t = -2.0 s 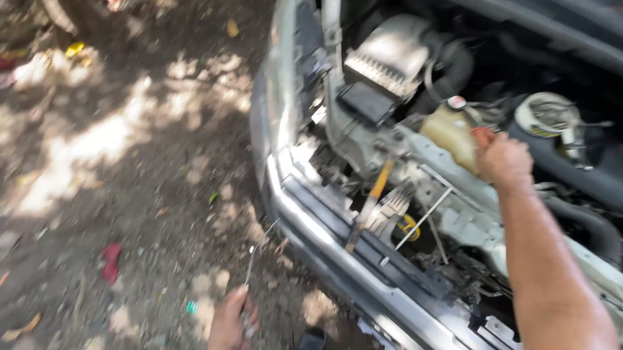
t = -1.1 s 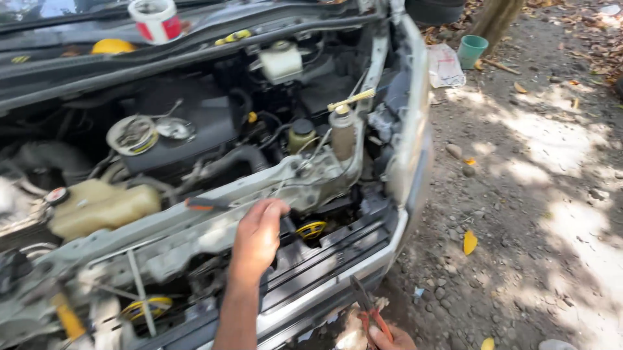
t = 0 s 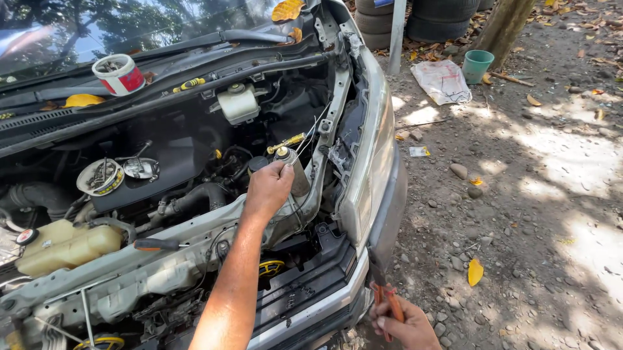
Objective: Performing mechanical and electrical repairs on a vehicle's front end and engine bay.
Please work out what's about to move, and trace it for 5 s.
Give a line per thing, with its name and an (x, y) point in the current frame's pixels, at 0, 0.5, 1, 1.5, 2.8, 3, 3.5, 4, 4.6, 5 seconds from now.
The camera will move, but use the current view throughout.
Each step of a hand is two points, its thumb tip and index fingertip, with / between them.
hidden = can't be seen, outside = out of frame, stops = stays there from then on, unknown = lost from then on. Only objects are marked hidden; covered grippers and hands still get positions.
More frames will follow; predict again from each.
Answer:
orange-handled combination pliers: (386, 297) (379, 300) (374, 295) (374, 276) (335, 269) (325, 268) (313, 276) (310, 278) (309, 278) (305, 272)
thin metal wire: (304, 144) (315, 149) (312, 163) (301, 192) (268, 269) (261, 269) (253, 281) (251, 287) (248, 293) (240, 287)
left hand: (290, 165)/(287, 174) (302, 163)/(300, 176) (303, 174)/(301, 188) (303, 204)/(297, 220) (238, 296)/(245, 303) (239, 295)/(237, 313) (234, 310)/(234, 329) (236, 321)/(235, 342) (230, 328)/(231, 349) (222, 325)/(229, 337)
right hand: (384, 321)/(382, 313) (377, 328)/(377, 321) (373, 321)/(373, 315) (375, 303)/(365, 285) (324, 296)/(326, 300) (313, 293)/(318, 299) (302, 305)/(309, 306) (301, 307)/(311, 309) (302, 307)/(309, 312) (300, 301)/(312, 306)

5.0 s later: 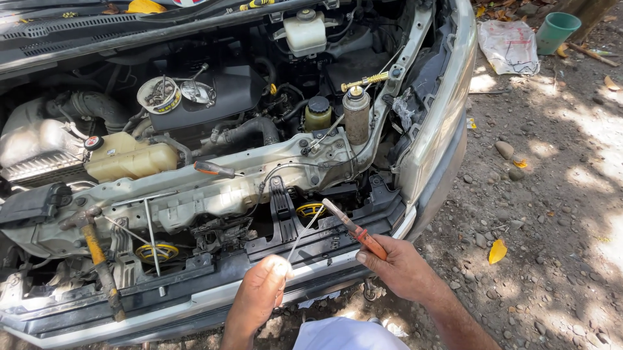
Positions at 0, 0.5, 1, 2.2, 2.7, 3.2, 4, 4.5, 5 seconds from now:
orange-handled combination pliers: (357, 231) (341, 241) (310, 218) (209, 212) (205, 207) stops
thin metal wire: (301, 235) (250, 235) (216, 255) (169, 275) (174, 265) (177, 255) (183, 230) (258, 255) (308, 281)
yellow-and-black needle-nose pliers: (256, 4) (256, 4) (256, 4) (256, 4) (256, 4) (273, 21) (267, 215) (317, 265) (376, 289)
left hand: (284, 267)/(289, 278) (248, 266)/(255, 279) (229, 287)/(236, 281) (167, 300)/(176, 295) (172, 290)/(178, 287) (152, 295)/(158, 295) (169, 263)/(183, 261) (228, 294)/(238, 289) (288, 316)/(296, 308)
right hand: (360, 258)/(368, 264) (338, 265)/(334, 259) (308, 236)/(309, 224) (193, 233)/(194, 216) (199, 165)/(192, 154) (277, 22)/(281, 16) (259, 218)/(258, 223) (305, 284)/(301, 268) (369, 305)/(372, 308)

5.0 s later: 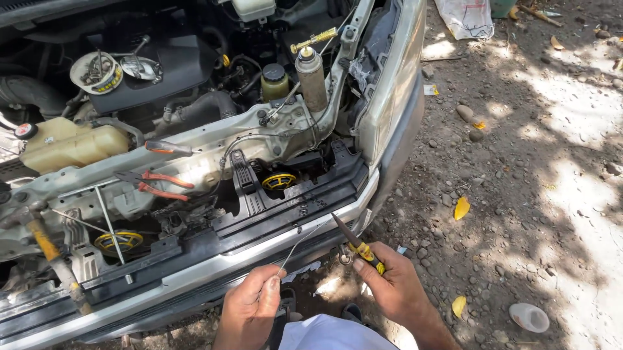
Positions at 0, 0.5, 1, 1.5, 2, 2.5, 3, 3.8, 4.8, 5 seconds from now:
thin metal wire: (294, 247) (350, 251) (340, 249) (324, 253) (324, 245) (324, 245) (325, 246) (327, 243) (340, 253) (341, 251)
yellow-and-black needle-nose pliers: (362, 249) (453, 265) (423, 254) (380, 255) (371, 247) (372, 245) (374, 247) (376, 260) (402, 246) (406, 244)
left hand: (276, 282)/(283, 275) (334, 278)/(341, 279) (330, 265)/(334, 272) (310, 276)/(315, 272) (310, 266)/(316, 258) (311, 267)/(317, 261) (312, 268)/(319, 262) (313, 255)/(321, 260) (312, 267)/(321, 264) (317, 271)/(327, 272)
right hand: (357, 263)/(359, 266) (416, 271)/(421, 274) (399, 268)/(404, 273) (368, 271)/(371, 275) (362, 267)/(366, 271) (363, 264)/(365, 269) (363, 264)/(365, 270) (373, 269)/(364, 282) (375, 262)/(377, 251) (378, 259)/(382, 246)

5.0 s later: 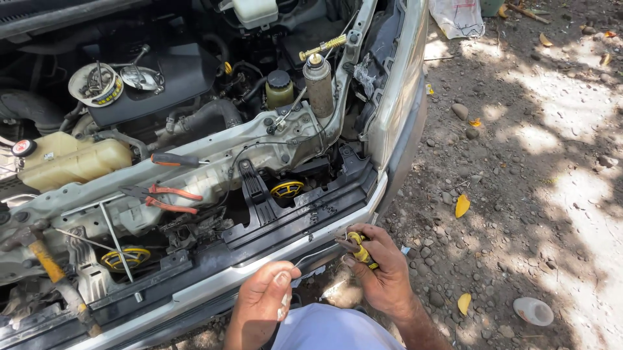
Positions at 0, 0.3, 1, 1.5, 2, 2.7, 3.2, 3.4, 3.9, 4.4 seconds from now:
thin metal wire: (311, 254) (314, 253) (314, 249) (300, 240) (302, 230) (307, 231) (300, 237) (300, 238) (306, 243) (303, 243)
yellow-and-black needle-nose pliers: (357, 249) (364, 246) (364, 246) (345, 241) (350, 246) (346, 245) (340, 249) (339, 247) (347, 252) (353, 275)
left hand: (286, 275)/(298, 276) (287, 273)/(300, 273) (292, 272)/(304, 273) (288, 266)/(295, 263) (286, 259)/(296, 258) (290, 256)/(300, 256) (283, 259)/(292, 258) (284, 257)/(292, 256) (293, 267)/(301, 267) (291, 264)/(297, 265)
right hand: (345, 261)/(349, 247) (354, 259)/(353, 245) (353, 256)/(355, 247) (339, 254)/(348, 259) (346, 258)/(352, 261) (349, 248)/(343, 261) (343, 246)/(338, 259) (347, 243)/(342, 258) (353, 252)/(347, 263) (367, 286)/(352, 284)

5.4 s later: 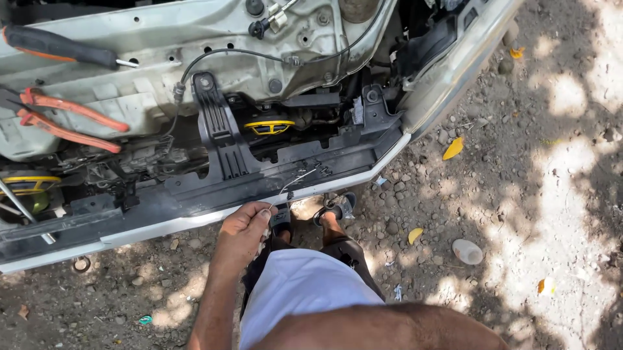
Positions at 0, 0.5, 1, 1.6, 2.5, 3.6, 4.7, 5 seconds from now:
thin metal wire: (291, 183) (287, 175) (285, 173) (285, 175) (286, 171) stops
yellow-and-black needle-nose pliers: (361, 263) (370, 245) (357, 241) (353, 238) (347, 243) (345, 242) (331, 216) (335, 207)
left hand: (266, 213)/(277, 213) (266, 200)/(274, 200) (264, 198)/(273, 197) (264, 199)/(272, 199) (264, 192)/(273, 192) (265, 193)/(274, 191) (263, 187)/(271, 188) (260, 188)/(269, 189)
right hand: outside (359, 273)/(370, 270) (347, 262)/(360, 263) (346, 253)/(354, 257) (340, 256)/(348, 258) (338, 255)/(343, 258) (327, 230)/(331, 232) (330, 223)/(335, 228)

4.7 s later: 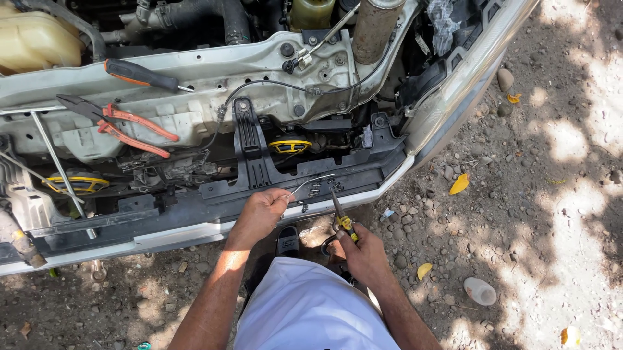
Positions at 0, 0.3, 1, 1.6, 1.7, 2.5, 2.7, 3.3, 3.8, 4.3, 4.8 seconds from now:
thin metal wire: (305, 183) (304, 181) (304, 182) (305, 183) (305, 184) (308, 186) (311, 187) (303, 189) (304, 199) (307, 201) (305, 211)
yellow-and-black needle-nose pliers: (345, 223) (348, 215) (336, 210) (343, 205) (343, 205) (345, 207) (348, 206) (348, 218) (343, 224) (344, 226) (345, 233)
left hand: (287, 197)/(293, 199) (285, 197)/(292, 199) (285, 197)/(292, 195) (287, 198)/(293, 197) (286, 200)/(293, 198) (287, 204)/(295, 201) (290, 209)/(298, 205) (279, 215)/(290, 215) (280, 222)/(290, 222) (281, 224)/(289, 223) (278, 234)/(288, 234)
right hand: (342, 234)/(345, 238) (345, 228)/(348, 235) (332, 221)/(336, 222) (339, 215)/(339, 220) (339, 215)/(341, 219) (342, 216)/(345, 221) (344, 215)/(347, 220) (350, 227)/(339, 224) (350, 230)/(336, 232) (358, 228)/(351, 244) (360, 232)/(342, 240)

